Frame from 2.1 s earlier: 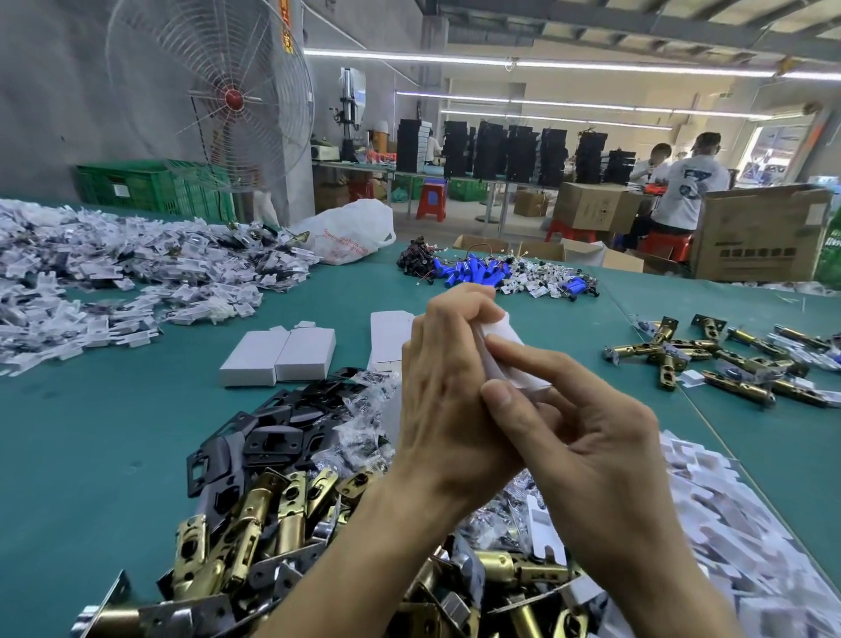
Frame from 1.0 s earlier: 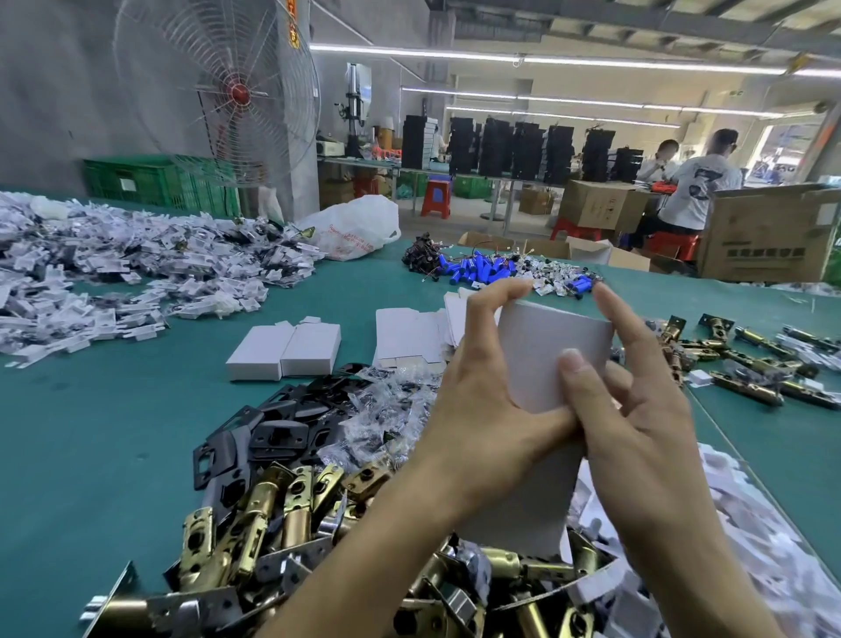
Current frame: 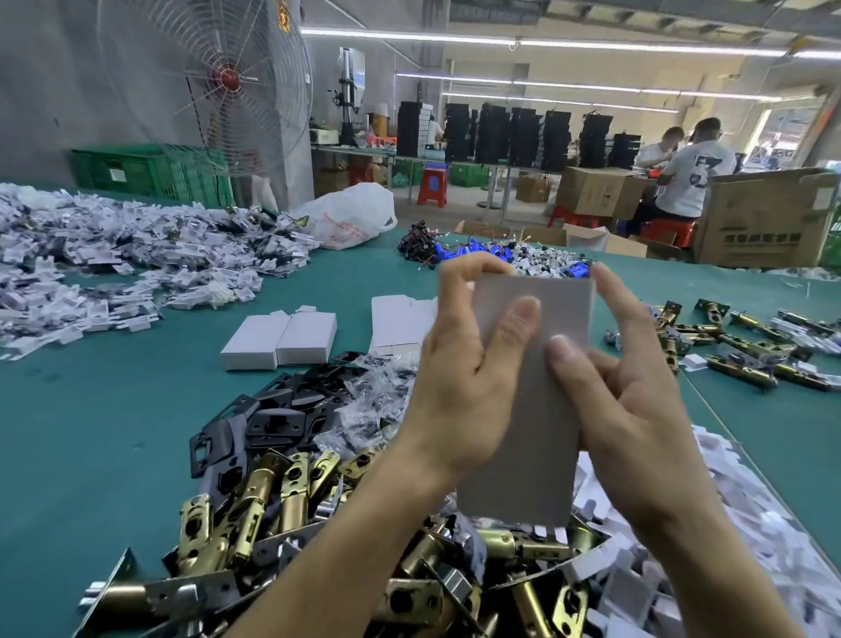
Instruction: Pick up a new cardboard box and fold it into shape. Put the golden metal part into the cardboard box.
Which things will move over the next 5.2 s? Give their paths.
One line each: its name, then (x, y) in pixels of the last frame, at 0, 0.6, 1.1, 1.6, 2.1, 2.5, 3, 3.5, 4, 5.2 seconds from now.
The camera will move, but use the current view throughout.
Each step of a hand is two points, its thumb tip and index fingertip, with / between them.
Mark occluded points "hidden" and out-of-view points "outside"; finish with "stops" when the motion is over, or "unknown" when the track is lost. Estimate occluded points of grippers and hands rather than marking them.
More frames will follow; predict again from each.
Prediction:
white cardboard box: (526, 395) (469, 330) (421, 308) (545, 356) (450, 269) (433, 265) (416, 254) (473, 312) (544, 353) (402, 266)
golden metal latch: hidden (397, 518) (397, 518) (397, 518) (397, 518) (399, 504) (433, 431) (647, 304) (599, 322) hidden
left hand: (533, 292)/(513, 269) (496, 271)/(407, 244) (418, 239)/(388, 228) (560, 441)/(526, 297) (506, 317)/(430, 241) (478, 310)/(407, 246) (465, 295)/(377, 227) (502, 361)/(459, 272) (546, 407)/(538, 297) (494, 291)/(359, 243)
right hand: (557, 349)/(584, 266) (477, 385)/(487, 315) (510, 340)/(516, 294) (607, 357)/(627, 311) (462, 400)/(454, 396) (379, 486)/(403, 451) (445, 416)/(464, 374) (679, 308)/(763, 283) (588, 322)/(639, 295) (524, 508)/(528, 458)

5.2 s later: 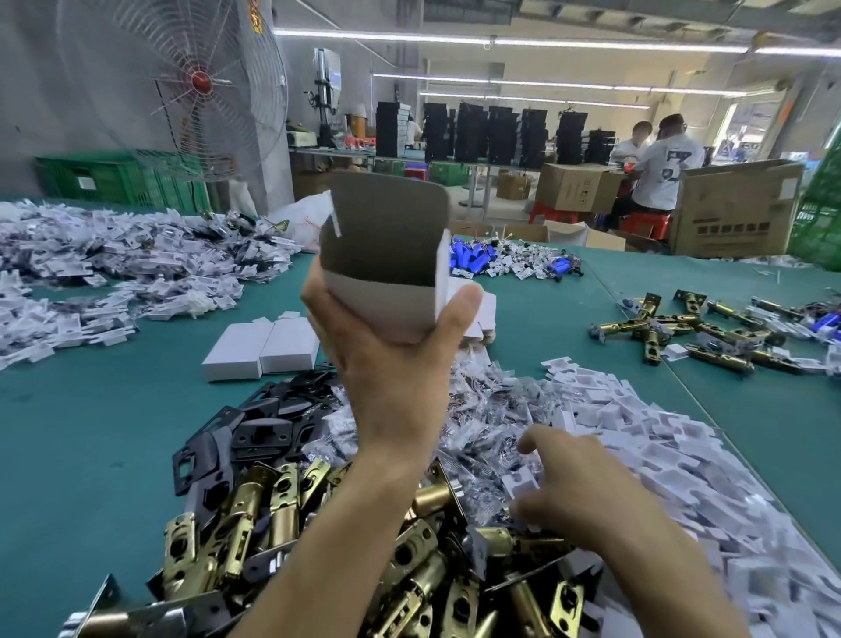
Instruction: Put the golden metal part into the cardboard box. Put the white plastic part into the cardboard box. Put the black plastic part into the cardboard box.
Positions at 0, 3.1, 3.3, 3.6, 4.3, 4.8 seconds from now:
white cardboard box: (385, 270) hidden hidden hidden (436, 300) (446, 295)
black plastic plate: hidden hidden hidden (296, 412) (456, 206) (456, 254)
right hand: (517, 507)/(520, 456) (287, 353)/(269, 356) (305, 397)/(297, 394) (307, 427)/(301, 398) (469, 201)/(484, 162) (461, 228)/(456, 190)

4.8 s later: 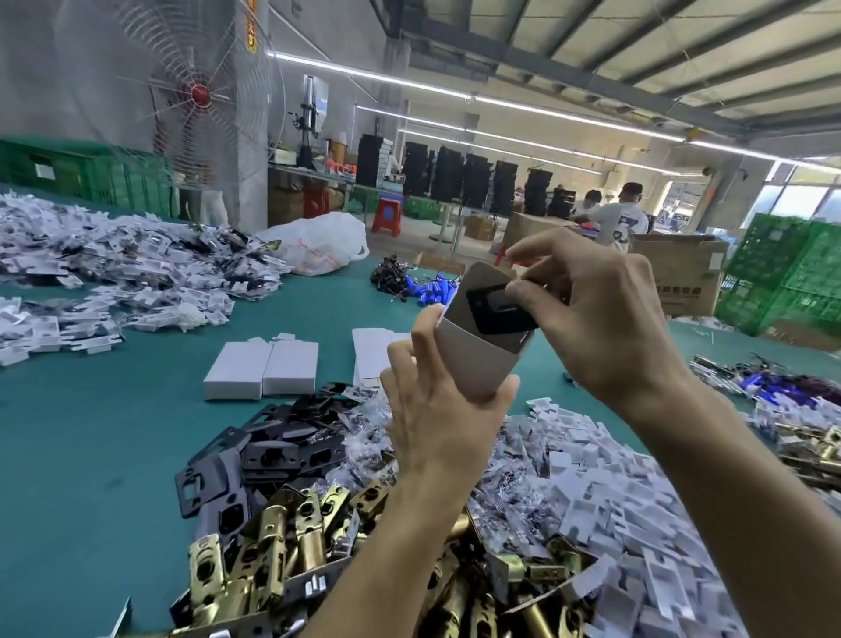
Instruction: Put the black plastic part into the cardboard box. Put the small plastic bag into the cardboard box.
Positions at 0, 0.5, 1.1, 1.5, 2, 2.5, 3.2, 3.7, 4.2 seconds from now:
white cardboard box: (480, 339) (456, 328) (469, 338) (464, 340) (437, 323) (459, 333) (478, 336) (477, 335) (488, 340)
black plastic plate: (502, 308) (472, 277) (472, 323) hidden hidden hidden hidden hidden hidden
small plastic bag of screws: hidden hidden hidden hidden (474, 474) (545, 362) (501, 287) hidden hidden
left hand: (516, 382)/(443, 311) (503, 362)/(417, 302) (514, 375)/(441, 307) (505, 379)/(436, 315) (494, 359)/(410, 300) (507, 371)/(429, 305) (517, 374)/(448, 298) (522, 369)/(446, 291) (529, 373)/(458, 292)
right hand: (509, 288)/(508, 256) (503, 286)/(489, 266) (508, 312)/(481, 287) (496, 312)/(467, 308) (459, 491)/(440, 441) (559, 353)/(554, 359) (497, 268)/(515, 272) (471, 327)/(458, 304) (496, 331)/(487, 295)

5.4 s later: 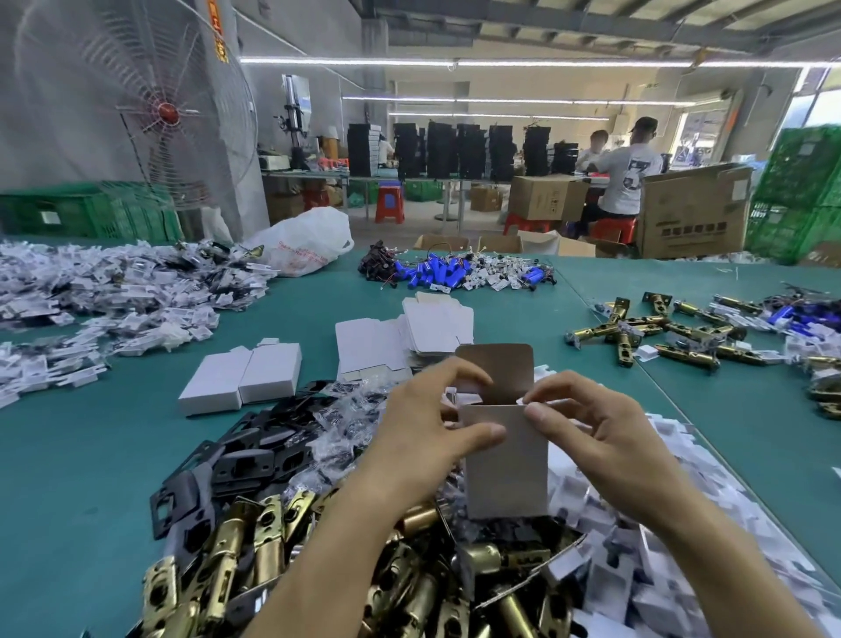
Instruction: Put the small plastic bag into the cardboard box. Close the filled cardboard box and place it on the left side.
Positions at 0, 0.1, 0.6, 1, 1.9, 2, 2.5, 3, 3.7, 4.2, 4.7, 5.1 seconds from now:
white cardboard box: (506, 447) (506, 450) (505, 456) (509, 456) (514, 413) (524, 372) (462, 372) (495, 375) (482, 393) (453, 349) (208, 340) (213, 365)
left hand: (507, 430)/(495, 393) (505, 430)/(480, 406) (489, 427)/(450, 402) (486, 393)/(482, 388) (512, 397)/(478, 348) (517, 370)/(478, 339) (449, 323)/(422, 330) (471, 333)/(462, 369) (465, 353)/(434, 375) (423, 352)/(417, 377) (211, 346)/(196, 363) (204, 364)/(179, 386)
right hand: (531, 413)/(526, 412) (534, 407)/(528, 411) (520, 395)/(514, 386) (523, 397)/(522, 389) (554, 385)/(551, 357) (574, 360)/(575, 329) (499, 377)/(523, 360) (553, 361)/(554, 357) (505, 394)/(491, 382) (518, 387)/(525, 356) (495, 413)/(480, 399) (486, 425)/(471, 414)

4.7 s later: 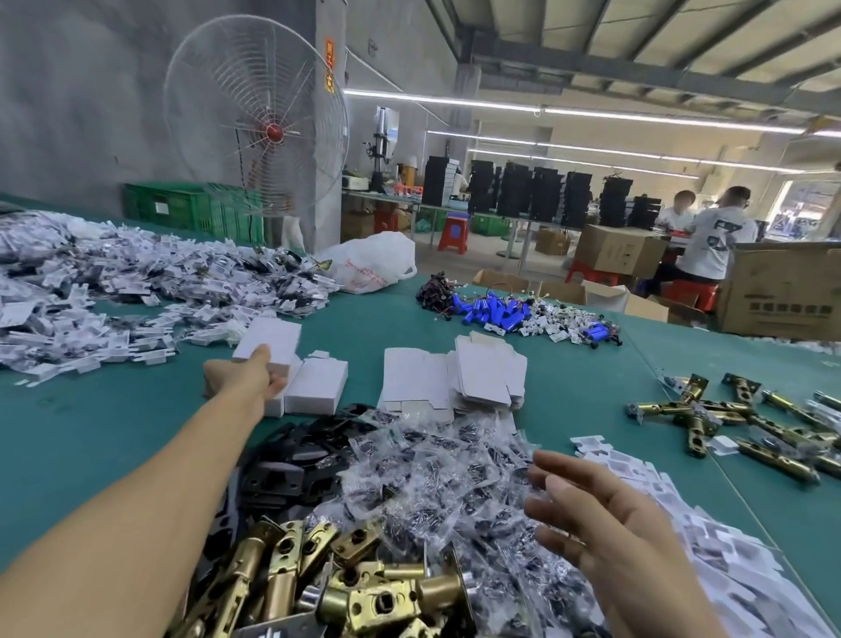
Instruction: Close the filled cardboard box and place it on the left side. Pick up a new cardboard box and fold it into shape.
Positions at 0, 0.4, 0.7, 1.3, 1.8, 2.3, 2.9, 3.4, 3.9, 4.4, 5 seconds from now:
white cardboard box: (267, 346) (266, 370) stops
white cardboard box: (482, 368) (482, 368) (482, 368) (482, 368) (485, 371) (598, 449) (497, 434) (514, 490) (529, 475) (512, 440) (563, 461)
left hand: (268, 351)/(251, 364) (258, 367)/(232, 383) (294, 390)/(234, 382) (431, 380)/(426, 368) (490, 396)/(477, 386) (583, 415)/(574, 414) (555, 406)/(454, 366) (556, 418)/(505, 402) (570, 440)/(498, 384) (549, 472)/(500, 373) (574, 468)/(563, 384)
right hand: (542, 488)/(528, 469) (529, 499)/(515, 483) (524, 507)/(515, 495) (513, 516)/(512, 505) (516, 517)/(514, 510) (606, 449)/(557, 465) (543, 498)/(510, 491) (501, 509)/(522, 425) (521, 503)/(539, 406) (585, 479)/(560, 441) (549, 465)/(538, 431)

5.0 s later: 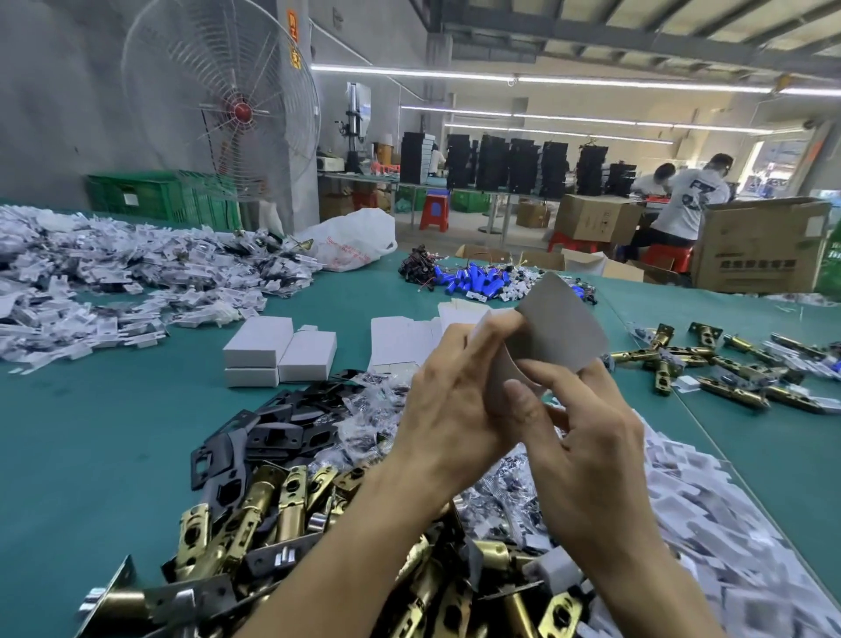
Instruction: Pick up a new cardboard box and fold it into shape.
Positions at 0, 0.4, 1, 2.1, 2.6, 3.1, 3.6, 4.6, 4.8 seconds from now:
white cardboard box: (519, 362) (512, 363) (500, 376) (497, 365) (494, 360) (484, 377) (516, 330) (343, 275) (376, 287)
golden metal latch: hidden hidden hidden hidden hidden hidden hidden (405, 479) (467, 384)
left hand: (540, 390)/(527, 317) (523, 403)/(515, 325) (512, 429)/(512, 327) (518, 415)/(505, 311) (531, 389)/(499, 294) (509, 392)/(514, 335) (473, 277)/(474, 318) (408, 303)/(331, 263) (430, 321)/(356, 271)
right hand: (515, 382)/(506, 358) (533, 365)/(588, 300) (539, 369)/(548, 347) (529, 372)/(536, 336) (528, 388)/(522, 343) (510, 396)/(513, 345) (540, 360)/(602, 297) (374, 497)/(379, 475) (469, 372)/(463, 364)

